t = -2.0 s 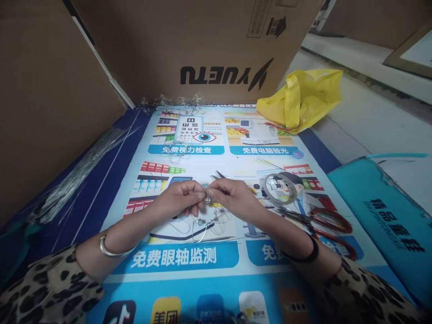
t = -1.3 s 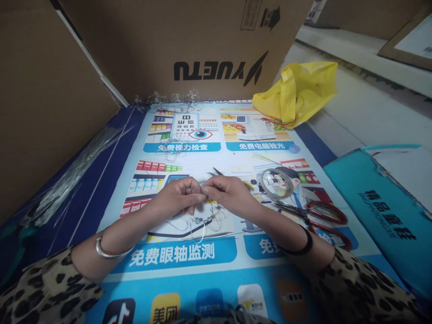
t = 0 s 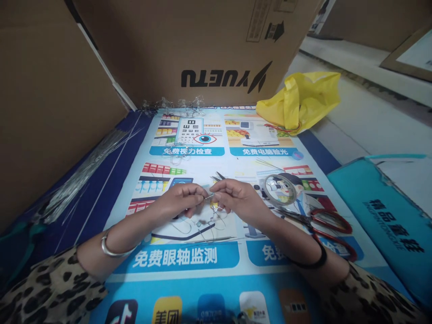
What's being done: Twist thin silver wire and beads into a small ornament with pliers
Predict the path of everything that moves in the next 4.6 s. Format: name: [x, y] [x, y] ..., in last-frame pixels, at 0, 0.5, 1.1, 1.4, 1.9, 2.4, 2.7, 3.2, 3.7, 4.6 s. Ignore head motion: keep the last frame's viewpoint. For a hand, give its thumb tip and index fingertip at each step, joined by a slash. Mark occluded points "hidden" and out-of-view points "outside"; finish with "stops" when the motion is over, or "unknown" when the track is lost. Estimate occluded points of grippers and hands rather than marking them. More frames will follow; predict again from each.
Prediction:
yellow-handled needle-nose pliers: [225, 179] [225, 179] [225, 179] [225, 179] [225, 179] [225, 179] [225, 179] [225, 179] [225, 179] [230, 190]
right hand: [215, 196]/[212, 193] [213, 196]/[211, 193] [212, 197]/[209, 195] [211, 198]/[208, 195] [211, 197]/[208, 194] [212, 194]/[207, 191] [213, 195]/[209, 190] [212, 195]/[211, 198] [217, 190]/[214, 192] [237, 207]/[229, 185]

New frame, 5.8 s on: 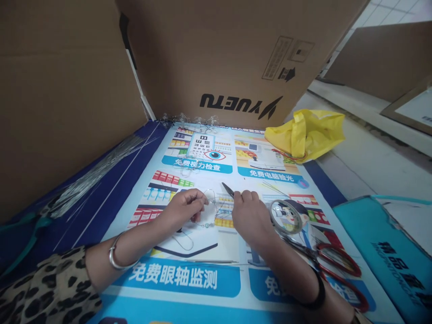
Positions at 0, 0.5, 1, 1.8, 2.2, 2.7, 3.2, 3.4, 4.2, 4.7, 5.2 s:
silver wire ornament with beads: [210, 207] [205, 202] [206, 201] [207, 201] [207, 202] [208, 203] [206, 201] [205, 199] stops
yellow-handled needle-nose pliers: [234, 196] [230, 214] [222, 215] [225, 216] [224, 216] [224, 216] [222, 216] [221, 215] [215, 215] [218, 212] [219, 210]
left hand: [207, 201]/[206, 205] [201, 196]/[200, 200] [202, 198]/[202, 202] [202, 199]/[203, 204] [203, 200]/[204, 204] [205, 202]/[208, 205] [201, 199]/[204, 201] [201, 197]/[203, 201] [197, 194]/[201, 197] [198, 195]/[199, 201] [198, 194]/[201, 200]
right hand: [241, 205]/[236, 196] [229, 217]/[230, 228] [220, 217]/[226, 229] [222, 219]/[225, 226] [220, 217]/[225, 229] [220, 221]/[224, 220] [218, 220]/[221, 219] [217, 220]/[220, 217] [210, 216]/[215, 219] [215, 216]/[220, 218] [217, 215]/[222, 216]

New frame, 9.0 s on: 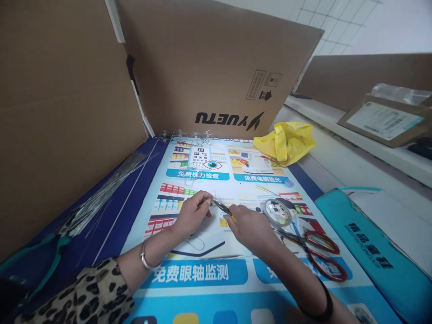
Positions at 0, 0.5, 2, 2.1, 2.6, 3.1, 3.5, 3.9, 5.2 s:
silver wire ornament with beads: [213, 205] [214, 209] [213, 210] [213, 211] [212, 214] [219, 212] [217, 213] stops
yellow-handled needle-nose pliers: [229, 212] [230, 213] [239, 205] [236, 209] [233, 206] [229, 203] stops
left hand: [210, 201]/[213, 202] [212, 203]/[210, 208] [213, 200]/[211, 205] [213, 201]/[211, 205] [216, 206]/[215, 209] [216, 206]/[215, 211] [217, 208]/[213, 216] [216, 204]/[211, 211] [215, 201]/[213, 214]
right hand: [227, 216]/[232, 216] [227, 218]/[232, 217] [235, 209]/[238, 206] [233, 212]/[236, 207] [218, 206]/[217, 209] [229, 204]/[228, 207] [226, 207]/[224, 212] [232, 200]/[232, 204] [232, 204]/[230, 205]

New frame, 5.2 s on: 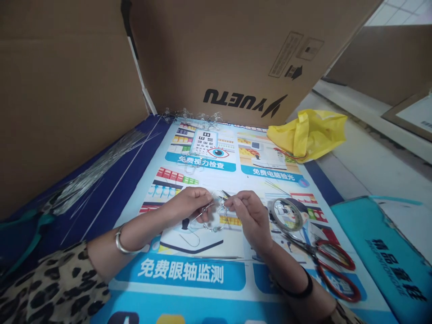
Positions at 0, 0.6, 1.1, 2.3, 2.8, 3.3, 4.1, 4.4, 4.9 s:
left hand: [217, 195]/[213, 209] [217, 196]/[212, 208] [216, 201]/[216, 193] [215, 201]/[211, 198] [215, 201]/[212, 199] stops

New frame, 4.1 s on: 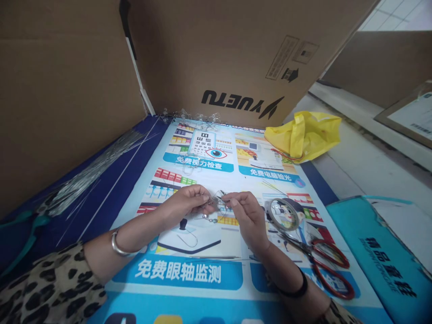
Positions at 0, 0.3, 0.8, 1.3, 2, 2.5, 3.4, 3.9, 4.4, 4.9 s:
right hand: [233, 200]/[230, 201] [234, 201]/[230, 201] [234, 200]/[230, 200] [233, 201]/[230, 205] [223, 214]/[219, 208] [215, 221]/[215, 213] [229, 203]/[225, 206] stops

